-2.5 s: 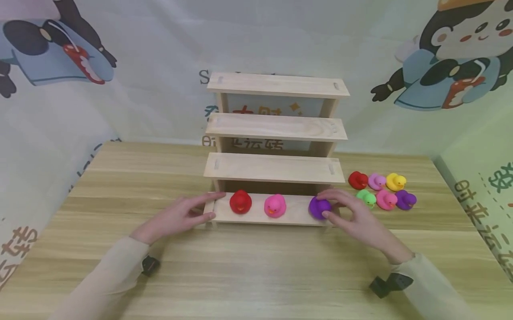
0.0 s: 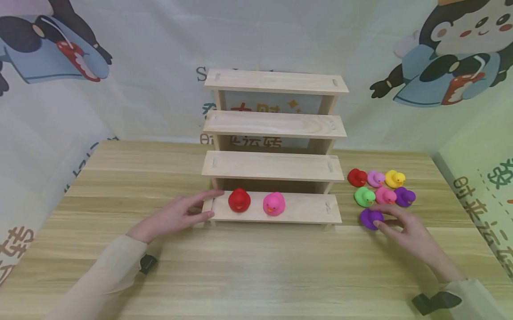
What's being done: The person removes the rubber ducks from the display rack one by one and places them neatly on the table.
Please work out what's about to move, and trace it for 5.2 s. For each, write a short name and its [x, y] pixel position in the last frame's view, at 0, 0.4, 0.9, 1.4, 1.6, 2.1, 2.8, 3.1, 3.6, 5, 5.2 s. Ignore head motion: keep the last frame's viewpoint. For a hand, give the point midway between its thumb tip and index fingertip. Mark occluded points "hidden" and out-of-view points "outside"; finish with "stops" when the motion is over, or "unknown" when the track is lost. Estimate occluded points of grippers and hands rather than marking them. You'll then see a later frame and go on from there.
right hand: [359, 212] [358, 213] [359, 212] [363, 206] [360, 204] [346, 199] [318, 198] [308, 200] [291, 202] [268, 203] [271, 204]

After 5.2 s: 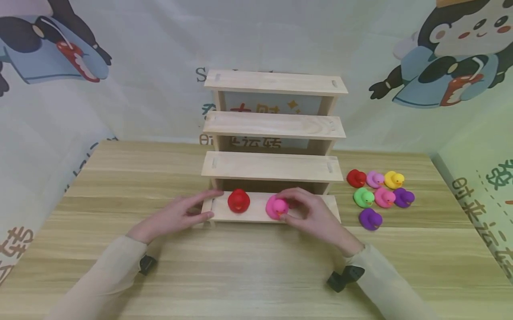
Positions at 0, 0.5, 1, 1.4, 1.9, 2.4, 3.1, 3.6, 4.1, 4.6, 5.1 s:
hot pink rubber duck: [277, 207] [286, 206] [297, 206] [309, 207] [323, 208] [337, 207] [359, 204] [378, 205] [392, 210] [396, 215] [395, 219]
right hand: [270, 205] [280, 203] [290, 204] [301, 203] [315, 203] [329, 203] [350, 201] [367, 203] [380, 206] [384, 210] [382, 214]

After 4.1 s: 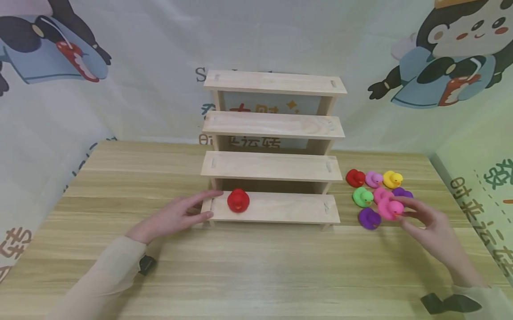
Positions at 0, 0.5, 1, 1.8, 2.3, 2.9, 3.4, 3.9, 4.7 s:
right hand: [379, 205] [383, 210] [380, 214] [381, 210] [379, 198] [353, 189] [337, 188] [334, 191] [300, 198]

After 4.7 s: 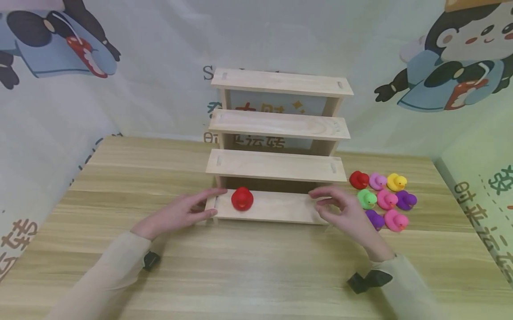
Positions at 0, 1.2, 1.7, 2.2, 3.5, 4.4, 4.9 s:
red rubber duck: [242, 199] [242, 199] [242, 200] [246, 203] [283, 204] [319, 203] [340, 203]
right hand: [304, 198] [250, 195] [236, 197] [239, 200] [276, 199] [311, 198] [331, 199]

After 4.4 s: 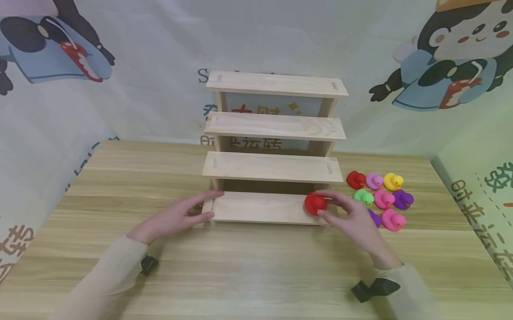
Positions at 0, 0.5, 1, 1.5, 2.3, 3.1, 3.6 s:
red rubber duck: [316, 204] [337, 203] [357, 202] [381, 202] [412, 206] [418, 219] [415, 220]
right hand: [308, 199] [328, 199] [348, 199] [370, 199] [399, 202] [406, 212] [402, 214]

